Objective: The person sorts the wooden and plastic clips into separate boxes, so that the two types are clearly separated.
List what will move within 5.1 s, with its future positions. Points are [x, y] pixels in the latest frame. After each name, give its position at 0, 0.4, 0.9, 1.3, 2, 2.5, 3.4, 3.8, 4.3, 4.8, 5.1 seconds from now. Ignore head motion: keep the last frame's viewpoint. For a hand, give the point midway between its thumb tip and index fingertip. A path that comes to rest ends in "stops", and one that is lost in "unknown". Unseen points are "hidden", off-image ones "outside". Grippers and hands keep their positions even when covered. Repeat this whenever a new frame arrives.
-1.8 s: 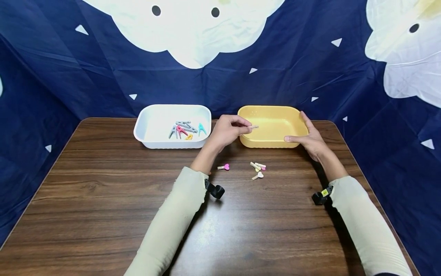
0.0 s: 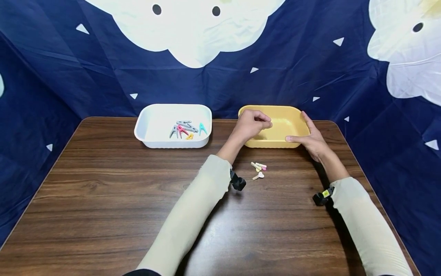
wooden clip with pale pink heart: [269, 129] [267, 133] [264, 139] stops
left hand: [266, 123] [267, 126] [268, 129] [267, 131] [269, 142] [272, 152] [261, 166] [254, 169] [251, 177] [251, 179] [251, 181]

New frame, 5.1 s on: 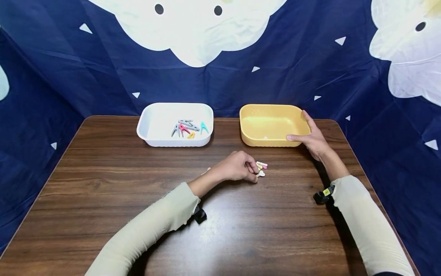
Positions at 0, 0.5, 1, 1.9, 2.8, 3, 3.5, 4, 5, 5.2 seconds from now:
wooden clip with white heart: [260, 175] [260, 175] [260, 175] [262, 174] [266, 157] [266, 152] [265, 145] [267, 138] [269, 127] [269, 125]
left hand: [252, 179] [252, 181] [252, 180] [253, 176] [255, 160] [257, 155] [256, 147] [258, 141] [261, 129] [262, 127]

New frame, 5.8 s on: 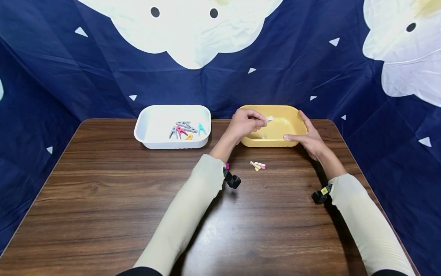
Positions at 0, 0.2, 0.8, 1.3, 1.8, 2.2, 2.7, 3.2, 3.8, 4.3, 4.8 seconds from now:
wooden clip with white heart: [269, 120] [270, 118] [271, 117] [261, 132] stops
left hand: [261, 122] [262, 121] [263, 117] [263, 121] [265, 127] [267, 130] [269, 132] [271, 136] [270, 142] [266, 149] [262, 152]

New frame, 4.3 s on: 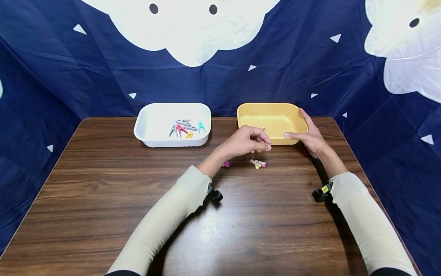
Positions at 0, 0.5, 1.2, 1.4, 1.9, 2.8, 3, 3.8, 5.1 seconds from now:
left hand: [266, 147] [262, 150] [256, 158] [254, 158] [250, 159] [250, 163] [249, 164] [246, 165] [252, 162]

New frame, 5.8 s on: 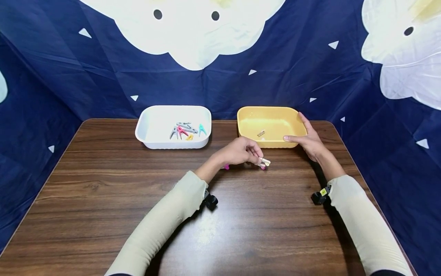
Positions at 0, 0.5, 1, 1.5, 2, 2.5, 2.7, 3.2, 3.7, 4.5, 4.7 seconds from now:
wooden clip with yellow heart: [265, 161] [268, 158] [270, 154] [270, 147] [270, 141] [270, 135] [269, 132] [268, 129] [268, 126] [268, 120] [268, 119]
left hand: [255, 161] [258, 158] [260, 154] [260, 148] [260, 141] [260, 135] [260, 132] [258, 130] [259, 127] [260, 121] [259, 120]

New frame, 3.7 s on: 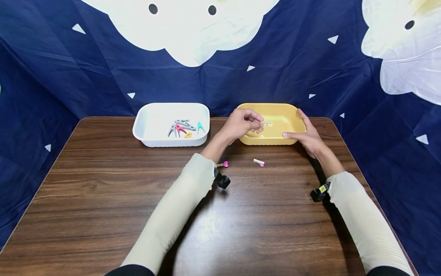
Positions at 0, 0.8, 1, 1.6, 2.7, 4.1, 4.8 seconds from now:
wooden clip with yellow heart: [267, 123] [267, 117] [267, 116] [265, 113] [260, 122] hidden hidden
left hand: [257, 124] [258, 118] [258, 117] [256, 113] [256, 113] [270, 128] [272, 135]

